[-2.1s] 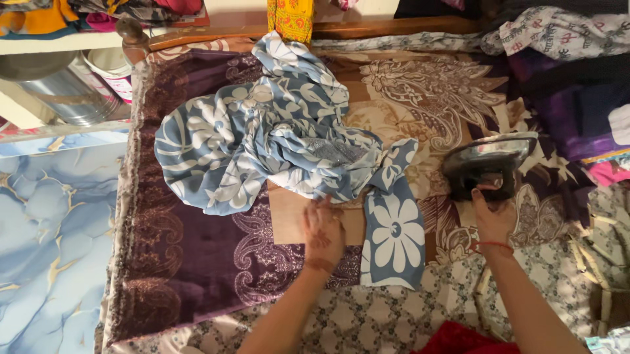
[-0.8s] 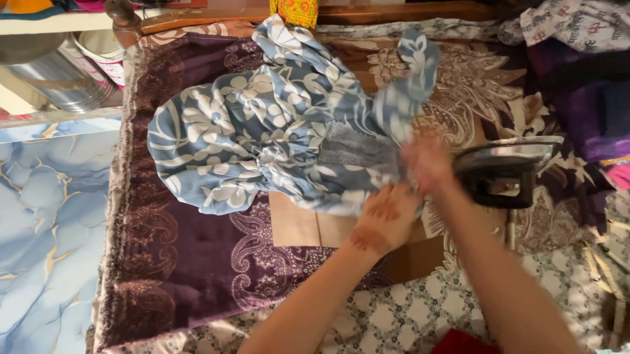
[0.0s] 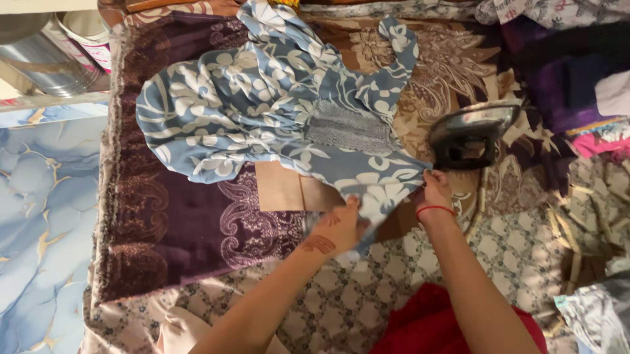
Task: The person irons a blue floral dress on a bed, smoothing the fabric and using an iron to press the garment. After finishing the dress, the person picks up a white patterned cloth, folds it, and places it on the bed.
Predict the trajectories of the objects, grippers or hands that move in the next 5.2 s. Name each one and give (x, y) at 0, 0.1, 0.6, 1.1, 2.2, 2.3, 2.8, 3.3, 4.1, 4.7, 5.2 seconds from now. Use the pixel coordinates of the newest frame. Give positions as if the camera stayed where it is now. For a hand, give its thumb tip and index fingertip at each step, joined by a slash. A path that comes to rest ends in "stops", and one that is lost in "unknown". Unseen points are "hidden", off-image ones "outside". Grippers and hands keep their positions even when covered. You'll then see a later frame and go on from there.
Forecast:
blue floral dress: (281, 118) (281, 115) (281, 113) (285, 112) (279, 106) (276, 104) (281, 106) (277, 104) (276, 100) (285, 88) (286, 91)
left hand: (365, 221)/(356, 215) (375, 246)/(365, 227) (310, 178)/(296, 167) (307, 156)/(299, 148) (306, 168)/(303, 167) (302, 165)/(299, 165) (177, 199)/(130, 212) (305, 154)/(301, 154) (363, 206)/(347, 198) (357, 233)/(354, 201) (358, 224)/(362, 207)
right hand: (422, 172)/(424, 171) (415, 176)/(411, 174) (400, 171)/(401, 155) (377, 180)/(383, 161) (365, 226)/(367, 211) (363, 223)/(365, 210) (370, 225)/(371, 214) (399, 167)/(402, 167) (374, 217)/(375, 205) (366, 235)/(370, 213) (385, 218)/(384, 216)

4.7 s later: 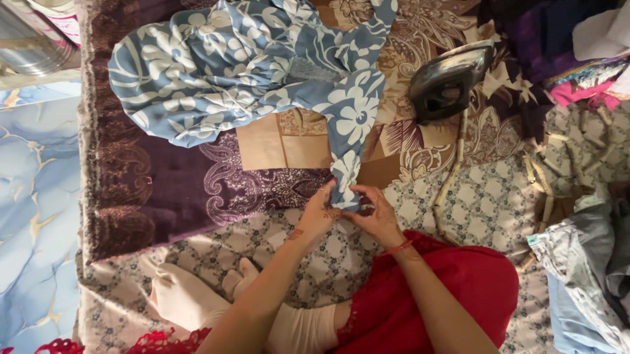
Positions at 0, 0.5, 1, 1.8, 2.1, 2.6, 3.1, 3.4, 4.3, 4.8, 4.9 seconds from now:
blue floral dress: (266, 69) (267, 72) (268, 76) (269, 72) (268, 69) (271, 79) (278, 87) (279, 87) (274, 88) (276, 80) (275, 77)
left hand: (340, 210)/(337, 180) (340, 200)/(344, 184) (337, 200)/(340, 189) (329, 240)/(334, 236) (330, 210)/(339, 209) (324, 138)/(306, 125) (339, 142)/(334, 133) (351, 136)/(346, 130) (344, 139)/(344, 124) (346, 187)/(356, 161) (343, 191)/(354, 164)
right hand: (348, 211)/(352, 190) (366, 194)/(365, 193) (344, 215)/(350, 198) (365, 244)/(358, 233) (374, 210)/(370, 209) (373, 134)/(373, 132) (363, 149)/(369, 145) (368, 152)/(382, 129) (378, 146)/(384, 145) (359, 203)/(363, 196) (364, 203)/(367, 198)

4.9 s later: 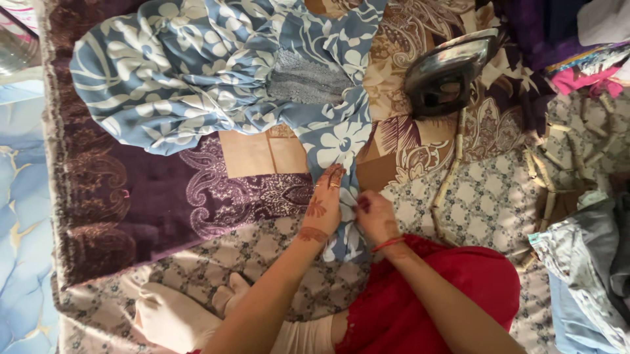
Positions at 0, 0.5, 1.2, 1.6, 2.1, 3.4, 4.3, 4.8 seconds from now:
blue floral dress: (246, 72) (243, 62) (233, 65) (241, 86) (244, 91) (249, 84) (257, 88) (256, 91)
left hand: (332, 199)/(342, 169) (333, 222)/(342, 208) (345, 237)/(348, 222) (349, 255)/(357, 237) (338, 280)/(340, 271) (345, 131)/(341, 127) (305, 133)/(290, 123) (320, 131)/(322, 126)
right hand: (356, 206)/(359, 201) (358, 250)/(354, 226) (358, 238)/(359, 227) (372, 248)/(369, 237) (368, 299)/(354, 268) (380, 225)/(382, 219) (374, 203)/(381, 206) (375, 207)/(382, 209)

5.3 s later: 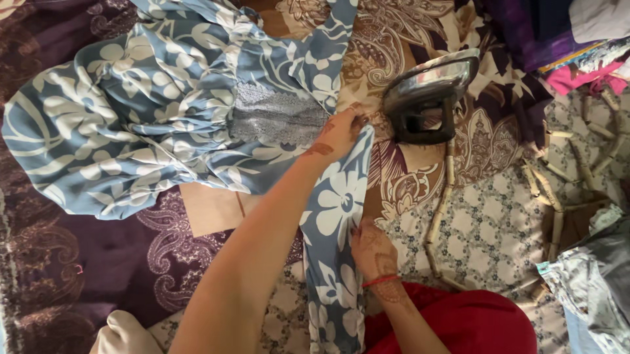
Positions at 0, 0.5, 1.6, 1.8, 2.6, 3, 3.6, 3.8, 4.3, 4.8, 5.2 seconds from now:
blue floral dress: (207, 112) (205, 112) (194, 113) (186, 105) (182, 99) (183, 102) (183, 104) (180, 107) (178, 109) stops
black and chrome iron: (427, 96) (427, 96) (427, 96) (427, 96) (412, 81) (407, 57) (304, 268) (310, 246) (321, 262) (330, 196) (327, 258)
left hand: (358, 128)/(361, 121) (346, 128)/(353, 126) (303, 246)/(295, 242) (299, 246)/(289, 235) (267, 180)/(245, 168) (270, 181)/(255, 171) (253, 195)/(245, 172) (254, 195)/(244, 175) (261, 187)/(238, 174) (260, 191)/(249, 182) (312, 151)/(320, 135)
right hand: (355, 229)/(362, 229) (367, 234)/(374, 230) (330, 233)/(319, 214) (306, 244)/(306, 209) (400, 122)/(435, 113) (409, 83)/(444, 70) (315, 220)/(329, 220) (322, 202)/(339, 203) (339, 216)/(352, 226) (336, 157)/(349, 163) (347, 216)/(362, 223)

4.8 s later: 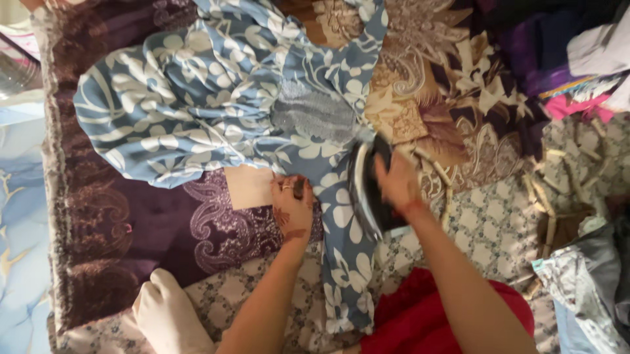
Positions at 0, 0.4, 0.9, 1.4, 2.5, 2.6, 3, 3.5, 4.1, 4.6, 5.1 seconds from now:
blue floral dress: (250, 105) (244, 107) (250, 113) (250, 116) (250, 99) (249, 94) (255, 97) (253, 95) (251, 97) (237, 85) (233, 77)
black and chrome iron: (376, 187) (376, 234) (379, 220) (380, 203) (379, 191) (379, 177) (379, 173) (367, 180) (363, 214) (353, 187) (348, 204)
left hand: (306, 182)/(297, 174) (354, 152)/(362, 139) (351, 143)/(347, 136) (341, 143)/(338, 140) (324, 153)/(315, 143) (325, 154)/(317, 145) (319, 165)/(313, 156) (309, 154)/(305, 150) (311, 152)/(307, 144) (325, 222)/(317, 228) (318, 222)/(310, 225)
right hand: (377, 159)/(386, 166) (385, 210)/(398, 219) (385, 211)/(397, 217) (386, 186)/(398, 193) (389, 170)/(401, 182) (389, 156)/(398, 170) (381, 154)/(387, 165) (366, 161)/(375, 166) (366, 204)/(377, 206) (354, 156)/(366, 161) (352, 182)/(360, 180)

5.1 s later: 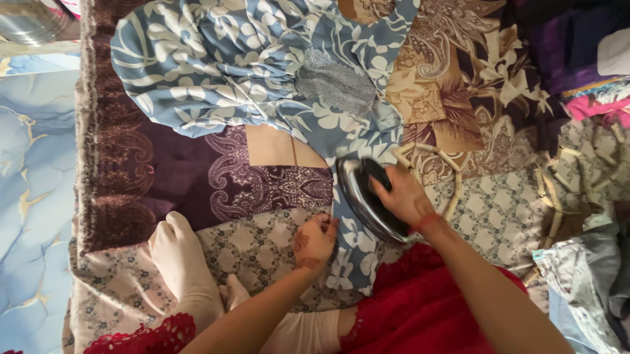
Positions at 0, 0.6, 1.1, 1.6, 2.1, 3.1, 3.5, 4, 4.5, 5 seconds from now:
blue floral dress: (273, 74) (276, 72) (275, 69) (283, 57) (292, 77) (301, 68) (289, 68) (280, 61) (276, 63) (282, 58)
black and chrome iron: (370, 199) (363, 187) (385, 160) (397, 184) (438, 195) (434, 185) (390, 188) (360, 157) (345, 190) (350, 182)
left hand: (337, 219)/(328, 221) (335, 223)/(330, 228) (335, 218)/(330, 222) (349, 150)/(345, 141) (361, 118)/(370, 109) (350, 125)/(337, 110) (332, 188)/(326, 191) (310, 191)/(310, 198) (308, 192)/(302, 191) (303, 184)/(310, 201)
right hand: (373, 183)/(381, 182) (362, 174)/(370, 173) (386, 132)/(399, 135) (407, 155)/(416, 166) (456, 175)/(457, 192) (444, 163)/(449, 179) (397, 170)/(404, 173) (364, 129)/(374, 135) (349, 173)/(360, 169) (351, 161)/(359, 164)

